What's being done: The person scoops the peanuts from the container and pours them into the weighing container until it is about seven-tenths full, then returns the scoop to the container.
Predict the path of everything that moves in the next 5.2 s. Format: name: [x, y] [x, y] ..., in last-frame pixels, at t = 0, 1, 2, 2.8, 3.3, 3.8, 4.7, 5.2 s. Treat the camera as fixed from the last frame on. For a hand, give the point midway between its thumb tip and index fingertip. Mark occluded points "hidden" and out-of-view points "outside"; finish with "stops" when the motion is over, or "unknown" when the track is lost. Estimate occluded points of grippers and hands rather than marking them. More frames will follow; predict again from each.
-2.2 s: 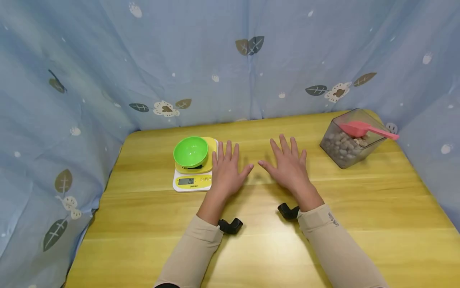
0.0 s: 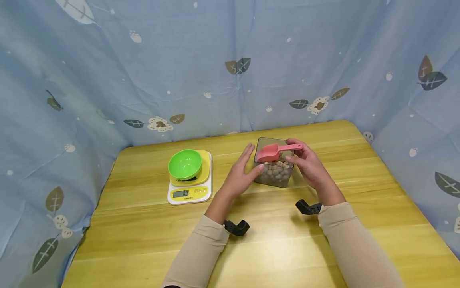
clear gray peanut container: [274, 165] [262, 170] stops
pink plastic scoop: [274, 152] [260, 157] [269, 152] [264, 159] [264, 154] [271, 153] [264, 143] [229, 144]
right hand: [285, 148] [267, 155] [278, 151] [270, 160] [271, 154] [280, 152] [271, 142] [236, 143]

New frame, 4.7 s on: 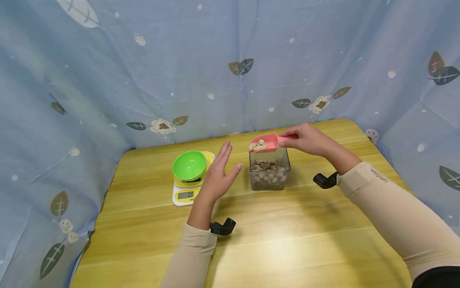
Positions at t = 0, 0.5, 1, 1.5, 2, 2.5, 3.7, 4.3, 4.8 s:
pink plastic scoop: [270, 142] [235, 144] [207, 153] [201, 158] [202, 158] [202, 156] [257, 139] [272, 155] [268, 158]
left hand: [234, 153] [198, 158] [174, 162] [179, 167] [179, 167] [180, 167] [200, 158] [243, 159] [252, 158]
right hand: [276, 142] [241, 144] [212, 153] [205, 157] [207, 159] [208, 154] [263, 141] [279, 153] [273, 154]

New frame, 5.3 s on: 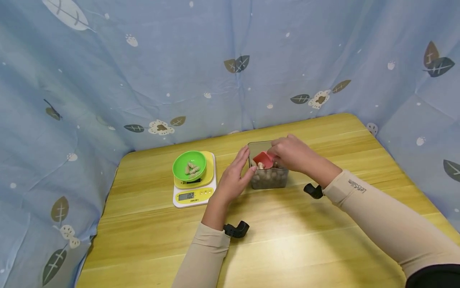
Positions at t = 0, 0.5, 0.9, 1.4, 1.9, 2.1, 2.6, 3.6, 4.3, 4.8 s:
pink plastic scoop: [265, 159] [267, 159] [267, 159] [265, 160] [266, 156] [263, 159] [269, 151] [270, 151] [270, 144] [243, 142]
right hand: [271, 159] [274, 161] [273, 163] [272, 164] [270, 159] [269, 163] [272, 149] [275, 151] [278, 143] [249, 142]

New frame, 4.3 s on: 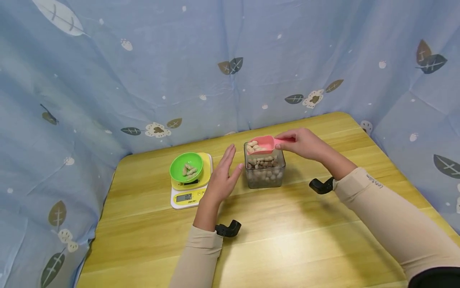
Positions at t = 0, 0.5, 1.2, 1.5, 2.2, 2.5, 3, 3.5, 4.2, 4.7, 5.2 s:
pink plastic scoop: [265, 144] [238, 142] [199, 155] [195, 161] [190, 163] [190, 162] [197, 156] [230, 142] [269, 146] [271, 156] [271, 158]
left hand: [237, 154] [202, 160] [172, 167] [171, 168] unknown
right hand: [273, 143] [244, 142] [202, 155] [198, 160] [194, 161] [195, 159] [201, 155] [234, 142] [276, 145] [276, 154] [280, 155]

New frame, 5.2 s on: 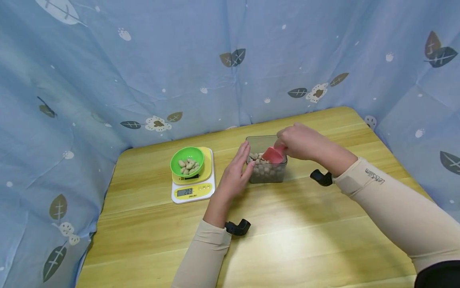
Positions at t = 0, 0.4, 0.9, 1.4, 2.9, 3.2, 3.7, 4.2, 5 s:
pink plastic scoop: [274, 154] [269, 155] [272, 153] [273, 152] [267, 136] [250, 133] [217, 139] [204, 144] [202, 148]
left hand: [250, 152] [251, 152] [250, 152] [251, 152] [234, 149] [215, 151] [177, 154] [172, 162] unknown
right hand: [282, 152] [275, 156] [277, 154] [278, 152] [273, 137] [257, 134] [223, 138] [207, 143] [205, 148]

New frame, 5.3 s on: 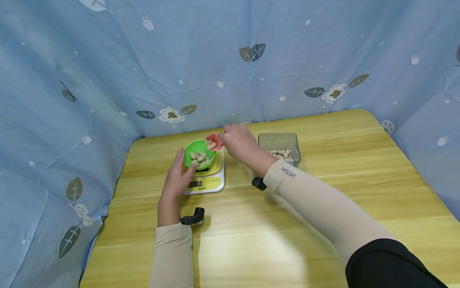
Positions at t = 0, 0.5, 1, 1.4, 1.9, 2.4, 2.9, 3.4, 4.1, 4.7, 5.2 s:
pink plastic scoop: [214, 142] [215, 141] [216, 142] [240, 133] [284, 131] [282, 150] [277, 152] [276, 152] [279, 150] [287, 143] [285, 152]
right hand: [220, 140] [220, 138] [220, 140] [243, 133] [290, 132] [290, 149] [283, 152] [282, 153] [283, 151] [294, 143] [293, 153]

